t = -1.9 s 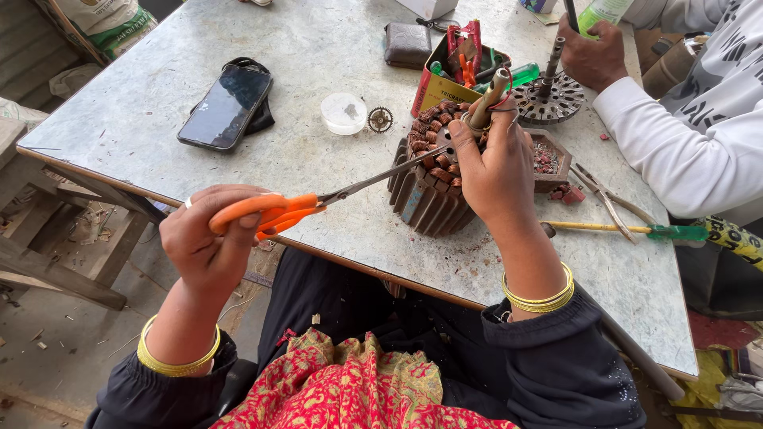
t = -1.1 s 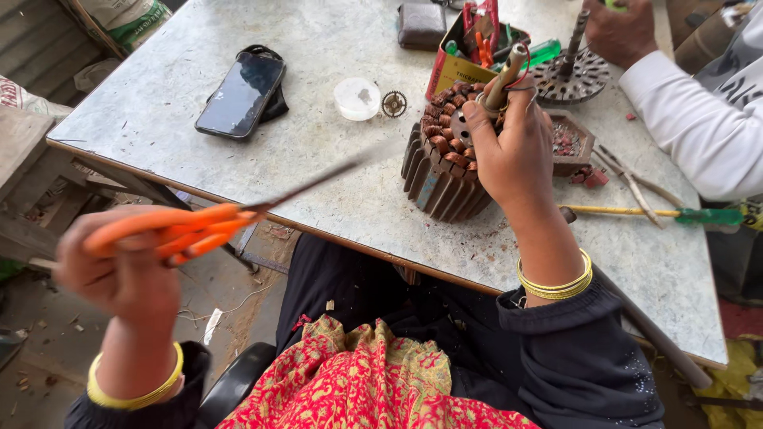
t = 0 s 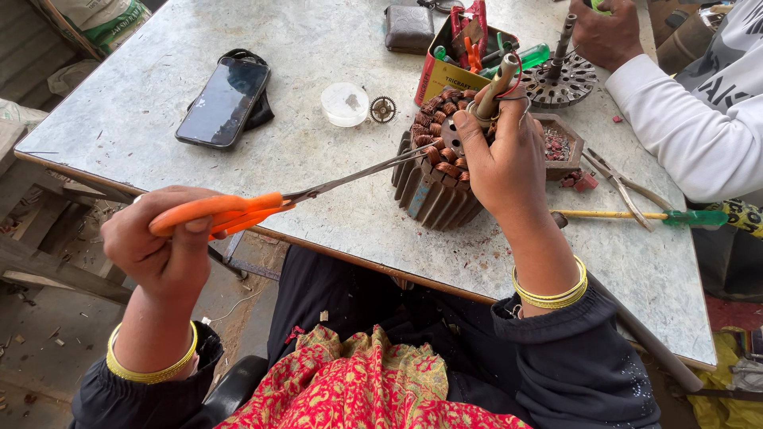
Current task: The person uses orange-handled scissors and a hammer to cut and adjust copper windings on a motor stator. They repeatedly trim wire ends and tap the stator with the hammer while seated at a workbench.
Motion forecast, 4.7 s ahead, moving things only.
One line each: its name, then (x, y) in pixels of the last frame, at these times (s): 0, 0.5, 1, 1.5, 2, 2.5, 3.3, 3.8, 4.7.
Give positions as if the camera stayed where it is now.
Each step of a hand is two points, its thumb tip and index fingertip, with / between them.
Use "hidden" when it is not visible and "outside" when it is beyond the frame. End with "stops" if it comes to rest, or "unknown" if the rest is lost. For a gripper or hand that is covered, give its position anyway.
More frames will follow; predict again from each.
large orange-handled scissors: (298, 197) (321, 185) (337, 205) (344, 208) (347, 206) (362, 220) (373, 224) (364, 224) (359, 223)
copper-wound motor stator with shaft: (453, 133) (455, 133) (456, 135) (458, 140) (460, 136) (463, 135) (466, 136) stops
left hand: (199, 208)/(217, 200) (211, 169)/(228, 177) (227, 197)/(255, 200) (269, 210)/(270, 200) (235, 238)/(247, 223) (227, 267)/(275, 267) (279, 290)/(298, 273) (316, 282)/(298, 256) (237, 260)/(280, 277)

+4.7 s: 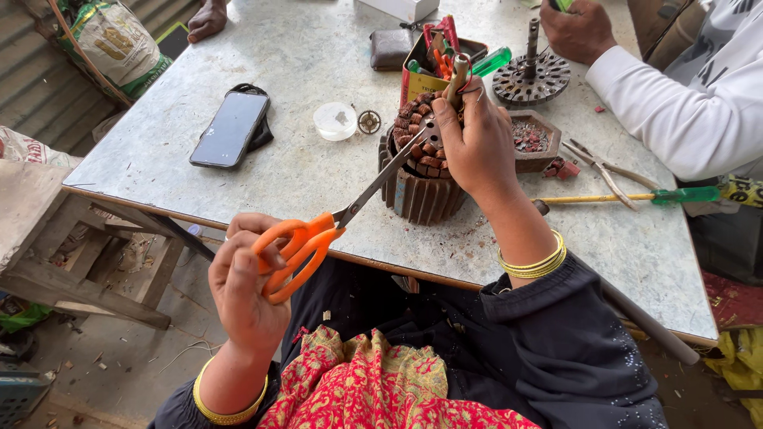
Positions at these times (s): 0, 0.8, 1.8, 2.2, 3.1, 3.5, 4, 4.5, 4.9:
large orange-handled scissors: (346, 216) (340, 222) (334, 225) (339, 226) (334, 224) (331, 228) (330, 220) stops
claw hammer: (620, 300) (620, 300) (542, 113) (603, 110) (492, 161) (518, 173) (571, 119) (651, 94) (633, 102)
left hand: (240, 250)/(280, 267) (239, 260)/(277, 279) (260, 248)/(297, 249) (263, 251)/(296, 261) (255, 245)/(290, 253) (249, 247)/(285, 256) (247, 246)/(285, 244) (251, 247)/(288, 242) (251, 243)/(289, 236)
right hand: (438, 103)/(452, 94) (546, 254)/(569, 215) (538, 207)/(540, 144) (572, 195)/(625, 118) (513, 232)/(512, 166) (535, 238)/(538, 172) (578, 189)/(585, 114) (594, 177)/(620, 101) (602, 180)/(626, 109)

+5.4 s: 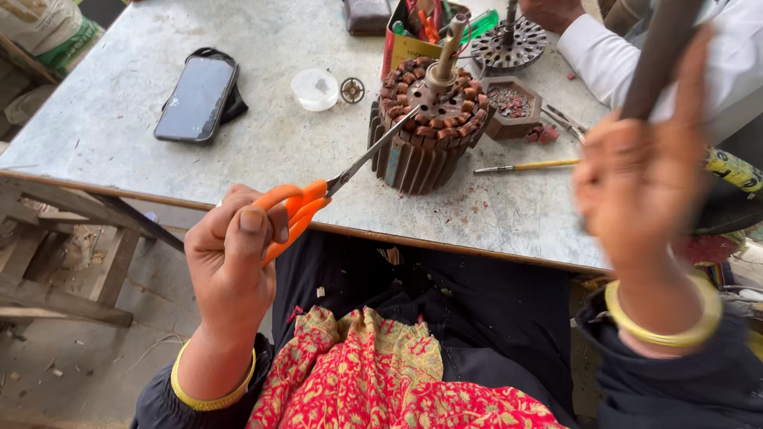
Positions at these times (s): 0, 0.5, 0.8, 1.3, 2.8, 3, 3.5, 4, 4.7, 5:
large orange-handled scissors: (335, 184) (339, 180) (328, 180) (329, 173) (324, 178) (324, 181) (312, 178) (319, 181) (307, 171) (301, 170)
claw hammer: (659, 60) (530, 94) (667, 77) (618, 99) (471, 147) (495, 146) (503, 153) stops
left hand: (252, 216)/(288, 203) (256, 208)/(291, 197) (235, 199)/(267, 230) (233, 194)/(267, 215) (248, 199)/(282, 195) (252, 205)/(283, 197) (177, 175)/(199, 229) (230, 208)/(258, 240) (257, 221)/(235, 242) (167, 153)/(180, 205)
right hand: (562, 149)/(560, 135) (551, 162)/(575, 96) (620, 142)/(650, 71) (564, 155)/(588, 83) (489, 203)/(489, 148) (509, 196)/(515, 145) stops

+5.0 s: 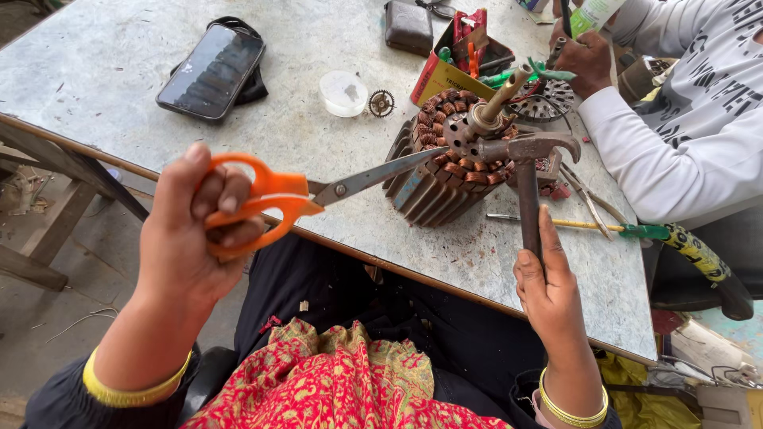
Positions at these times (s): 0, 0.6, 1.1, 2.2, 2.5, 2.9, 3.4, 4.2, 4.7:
large orange-handled scissors: (331, 192) (326, 211) (321, 180) (314, 184) (327, 179) (326, 182) (329, 199) (334, 200) (327, 193)
claw hammer: (528, 214) (534, 216) (530, 217) (523, 227) (523, 229) (533, 231) (529, 228) (514, 225) (516, 224)
left hand: (192, 147)/(192, 206) (245, 256)/(244, 283) (175, 124)/(179, 181) (195, 219)/(221, 195) (226, 260)/(221, 229) (181, 126)/(221, 164) (191, 162)/(243, 187) (233, 224)/(269, 203) (195, 182)/(244, 192)
right hand: (519, 255)/(543, 209) (524, 256)/(547, 211) (519, 255)/(543, 210) (511, 265)/(535, 220) (512, 268)/(535, 223) (522, 266)/(546, 223) (517, 260)/(541, 217) (503, 262)/(526, 219) (504, 263)/(527, 220)

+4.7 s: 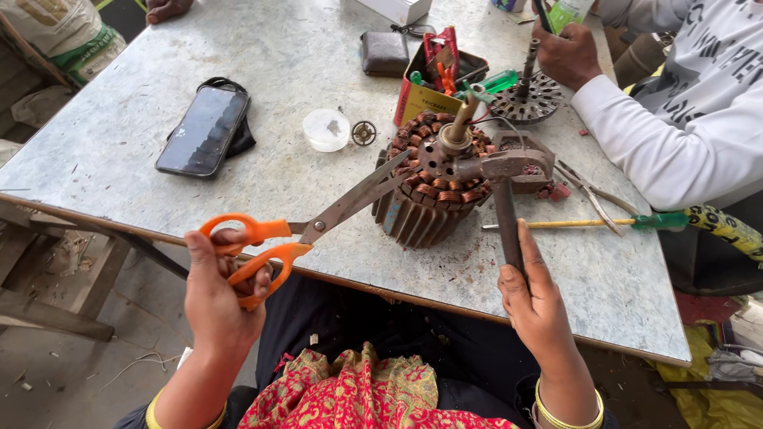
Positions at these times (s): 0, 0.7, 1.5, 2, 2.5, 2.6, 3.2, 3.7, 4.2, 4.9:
large orange-handled scissors: (314, 229) (327, 261) (322, 287) (328, 298) (396, 339) (398, 341) (445, 339) (499, 338) (517, 344) (563, 223)
claw hammer: (509, 231) (536, 251) (581, 298) (583, 304) (590, 307) stops
left hand: (184, 240)/(233, 241) (252, 340)/(279, 304) (218, 361)/(250, 317) (252, 374)/(266, 338) outside/(382, 414) outside/(394, 419) outside/(399, 416) (405, 212)/(405, 94) (415, 223)/(412, 113) (446, 78)/(461, 74)
right hand: (503, 273)/(521, 226) (531, 287)/(559, 239) (599, 337)/(605, 303) (588, 328)/(595, 296) (409, 426)/(373, 373) (411, 417)/(373, 376) outside/(425, 395) (560, 401)/(514, 400) outside/(567, 428) (586, 270)/(596, 242)

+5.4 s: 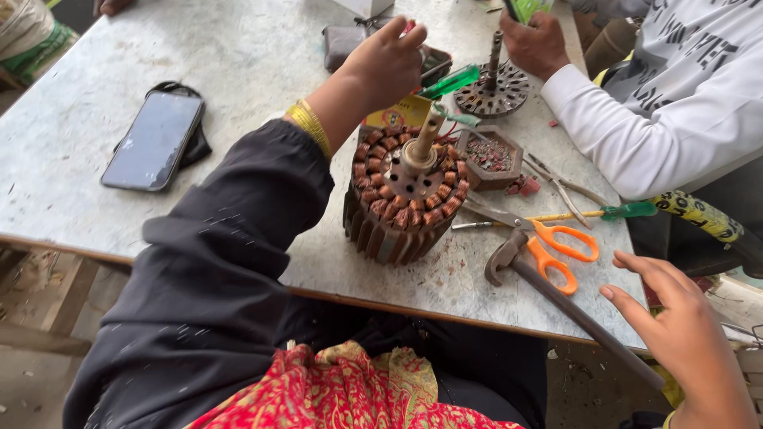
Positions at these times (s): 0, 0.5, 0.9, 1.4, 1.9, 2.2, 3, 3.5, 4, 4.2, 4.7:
small orange-handled scissors: (410, 58) (427, 34) (406, 34) (415, 81) (378, 79) (303, 84) (448, 278) (475, 322) (447, 303) (473, 309) (458, 324)
screwdriver with translucent green handle: (448, 83) (467, 68) (461, 47) (447, 118) (467, 145) (453, 141) (449, 149) stops
left hand: (403, 77)/(397, 73) (400, 10)/(404, 14) (366, 7)/(377, 4) (399, 52)/(405, 56) (331, 45)/(339, 35) (221, 32)/(230, 20) (383, 350)/(397, 353) (424, 399)/(449, 401) (437, 412)/(465, 401) (424, 391)/(452, 363) (374, 233)/(378, 118)
right hand: (606, 294)/(620, 260) (601, 301)/(611, 266) (532, 231)/(551, 186) (455, 137)/(460, 115) (469, 162)/(477, 137) (479, 169)/(480, 144) (500, 297)/(536, 263) (511, 308)/(527, 283) (474, 366)/(437, 294) (493, 373)/(442, 303) (484, 383)/(434, 341)

